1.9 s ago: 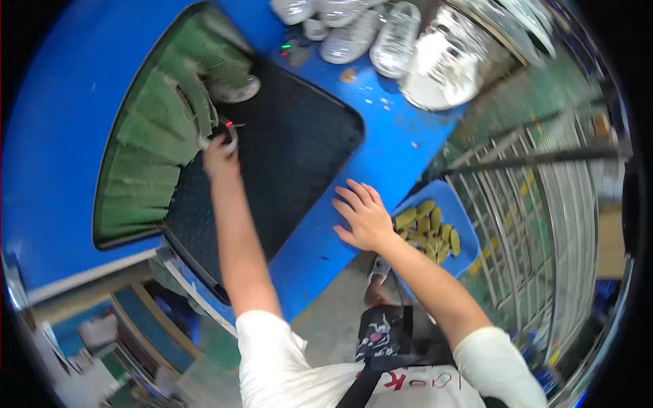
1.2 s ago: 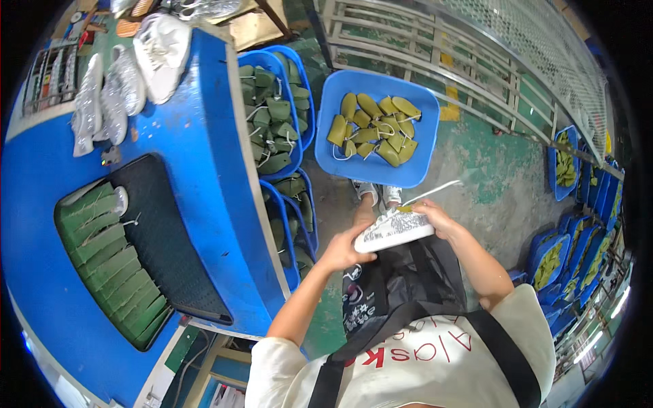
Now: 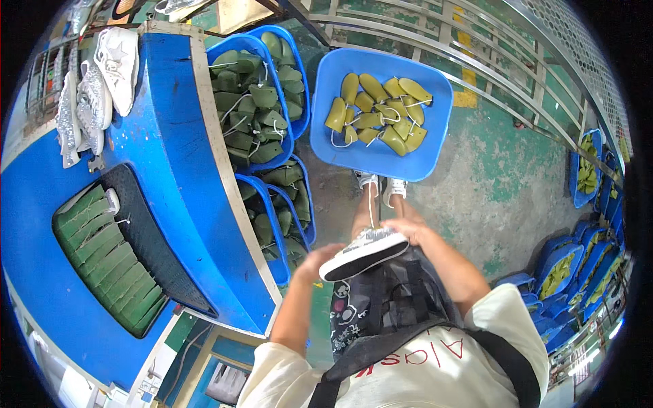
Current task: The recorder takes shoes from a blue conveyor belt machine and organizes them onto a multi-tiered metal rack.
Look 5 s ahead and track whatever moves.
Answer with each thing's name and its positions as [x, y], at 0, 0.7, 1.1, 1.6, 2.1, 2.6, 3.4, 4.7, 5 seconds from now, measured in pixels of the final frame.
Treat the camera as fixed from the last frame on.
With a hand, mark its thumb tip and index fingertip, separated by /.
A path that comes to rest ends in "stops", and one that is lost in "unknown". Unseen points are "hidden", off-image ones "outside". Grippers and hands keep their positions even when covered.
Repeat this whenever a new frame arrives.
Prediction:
silver glitter sneaker: [364, 255] [373, 329] [252, 312] [137, 164] stops
silver glitter sneaker: [112, 201] [112, 201] [112, 201] [118, 189] [126, 265] [374, 242] [377, 237] outside [222, 378]
left hand: [334, 245]/[344, 244] [352, 358]/[336, 333] [218, 325]/[151, 297] [119, 173]/[113, 207] [137, 293]/[127, 277] [348, 280]/[344, 236] [365, 263]/[342, 251] outside/[93, 403] [117, 361]/outside
right hand: [381, 221]/[378, 227] [398, 285]/[387, 293] [362, 322]/[364, 292] [190, 158]/[167, 139] [231, 251]/[222, 226] [392, 205]/[390, 206] [389, 218]/[386, 222] unknown

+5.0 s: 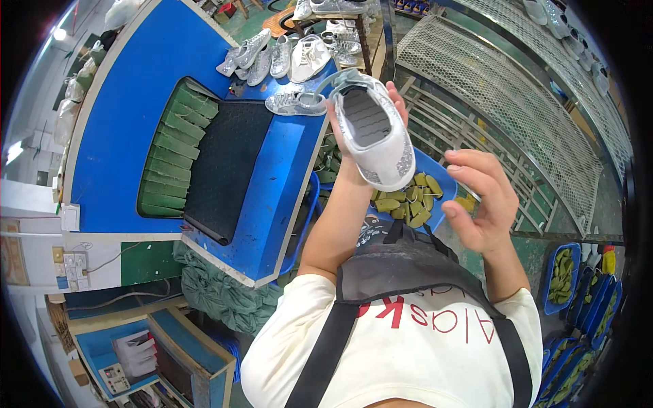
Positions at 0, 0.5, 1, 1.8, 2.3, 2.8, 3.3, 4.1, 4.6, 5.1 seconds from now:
silver glitter sneaker: [371, 131] [388, 129] [340, 142] [295, 127] [285, 122] stops
silver glitter sneaker: hidden hidden hidden [190, 177] [192, 168] [185, 193] [402, 242] [369, 268] [390, 193] [283, 154]
olive shoe last: hidden hidden hidden hidden hidden hidden [420, 231] [414, 195] [407, 165] hidden
left hand: [335, 96]/[386, 85] [343, 90]/[406, 81] [294, 131]/[330, 115] [183, 161]/[182, 170] [195, 155]/[174, 159] [175, 201]/[184, 180] [371, 248]/[397, 234] [364, 257]/[357, 249] [359, 206]/[360, 170] [223, 158]/[209, 169]
right hand: [441, 204]/[454, 169] [453, 193]/[455, 178] [373, 184]/[374, 148] [317, 134]/[316, 122] [288, 149]/[283, 143] [310, 162]/[306, 153] [422, 238]/[416, 238] [380, 269]/[372, 277] [425, 191]/[416, 182] [316, 168]/[319, 159]

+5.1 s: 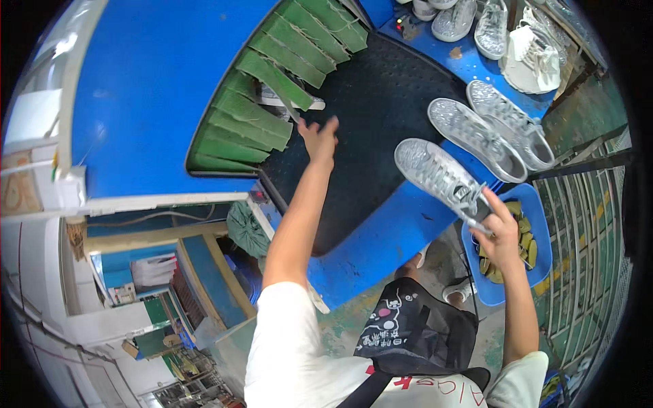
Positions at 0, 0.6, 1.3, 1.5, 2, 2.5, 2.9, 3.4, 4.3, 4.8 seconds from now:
silver glitter sneaker: [445, 184] [445, 165] stops
silver glitter sneaker: [291, 99] [357, 249] [452, 321] [441, 320] [510, 379] [440, 291] [425, 193] stops
silver glitter sneaker: hidden hidden hidden hidden hidden hidden [251, 135] [243, 142] [464, 315] [457, 349]
olive shoe last: hidden [351, 202] [462, 279] [488, 299] [535, 337] hidden hidden hidden hidden hidden
left hand: [337, 120]/[306, 121] [280, 281]/[318, 228] [440, 327]/[431, 303] [442, 322]/[426, 302] [488, 391]/[479, 361] [371, 240]/[364, 202] [228, 138]/[216, 133] [249, 131]/[224, 126] [459, 325]/[458, 299] [463, 356]/[450, 334]
right hand: [474, 231]/[487, 226] [447, 301]/[471, 251] [449, 311]/[440, 310] [439, 312]/[431, 314] [529, 354]/[515, 336] [462, 326]/[476, 319] [463, 236]/[471, 232] [461, 252]/[466, 240] [475, 304]/[464, 305] [469, 334]/[452, 342]

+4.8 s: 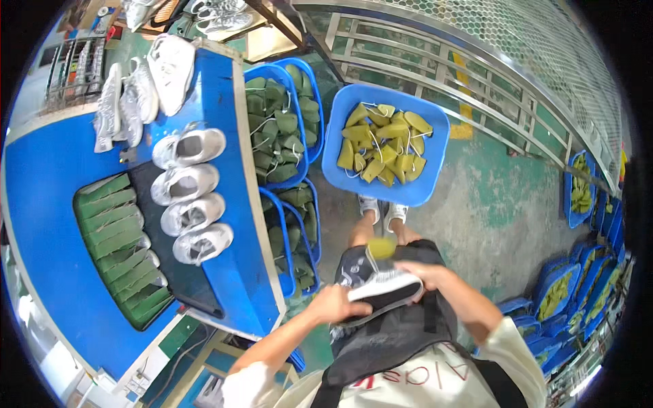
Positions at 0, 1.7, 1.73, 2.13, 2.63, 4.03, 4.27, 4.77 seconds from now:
silver glitter sneaker: [382, 296] [210, 273] stops
silver glitter sneaker: hidden [192, 331] [206, 330] [379, 269] [367, 275] [334, 338] [332, 341] [287, 324]
olive shoe last: hidden [184, 321] [184, 321] [392, 242] hidden [386, 350] [394, 356] hidden
left hand: [370, 311]/[353, 294] [189, 348]/[195, 332] [198, 350]/[200, 331] [348, 304]/[350, 257] [359, 281]/[348, 272] [305, 348]/[305, 286] [297, 354]/[292, 295] [252, 341]/[248, 308]
right hand: [395, 266]/[390, 284] [217, 318]/[196, 292] [218, 322]/[200, 289] [394, 234]/[396, 234] [382, 258]/[377, 267] [410, 371]/[434, 367] [433, 363]/[458, 356] [335, 339]/[306, 305]

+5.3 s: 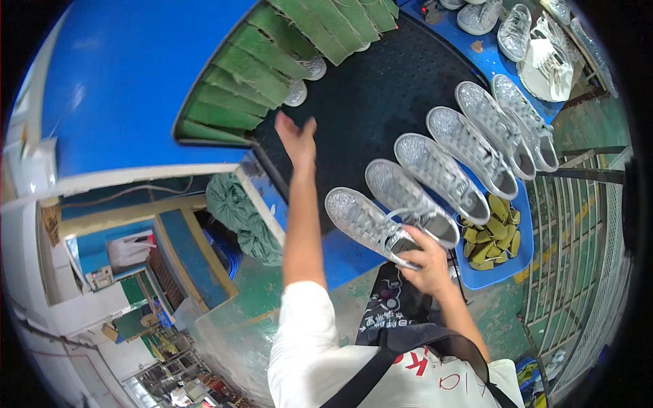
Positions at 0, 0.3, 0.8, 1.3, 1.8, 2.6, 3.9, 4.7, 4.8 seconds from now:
silver glitter sneaker: [294, 93] [281, 83] [466, 321] [452, 297] [432, 300] [506, 351] [343, 238] stops
silver glitter sneaker: hidden hidden hidden hidden hidden hidden [414, 318] [412, 303] [428, 306]
olive shoe last: hidden hidden hidden hidden hidden hidden [458, 293] [481, 311] [485, 315]
left hand: [308, 122]/[276, 113] [290, 85]/[240, 77] [391, 367]/[425, 279] [453, 300]/[448, 278] [446, 302]/[433, 283] [504, 361]/[516, 323] [407, 328]/[402, 295] [435, 303]/[423, 284] [449, 311]/[432, 296]
right hand: [404, 269]/[401, 257] [385, 274]/[388, 248] [514, 323]/[515, 284] [457, 289]/[448, 289] [434, 292]/[428, 293] [518, 364]/[522, 337] [519, 319]/[515, 279] [429, 296]/[420, 299] [445, 301]/[436, 303]

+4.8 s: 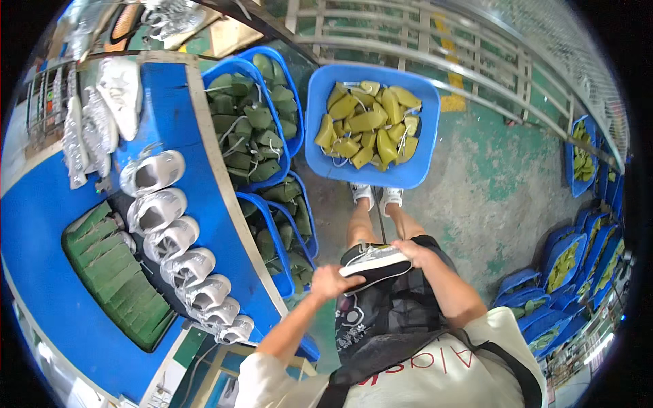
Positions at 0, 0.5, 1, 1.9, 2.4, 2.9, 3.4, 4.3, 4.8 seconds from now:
silver glitter sneaker: [153, 172] [153, 172] [153, 172] [153, 172] [195, 186] hidden hidden hidden hidden
silver glitter sneaker: [235, 329] [235, 329] [235, 329] [235, 329] [217, 327] hidden hidden hidden hidden
silver glitter sneaker: [375, 267] [387, 307] [268, 334] [238, 338] [233, 342] hidden hidden hidden hidden
olive shoe last: [317, 309] [366, 285] hidden hidden hidden hidden hidden hidden hidden
left hand: [365, 277]/[346, 275] [343, 355]/[327, 343] [234, 358]/[233, 341] [238, 307]/[241, 309] [241, 304]/[236, 314] unknown
right hand: [387, 244]/[384, 253] [410, 271]/[403, 277] [264, 377]/[233, 371] [209, 242]/[203, 212] [222, 254]/[222, 240] unknown

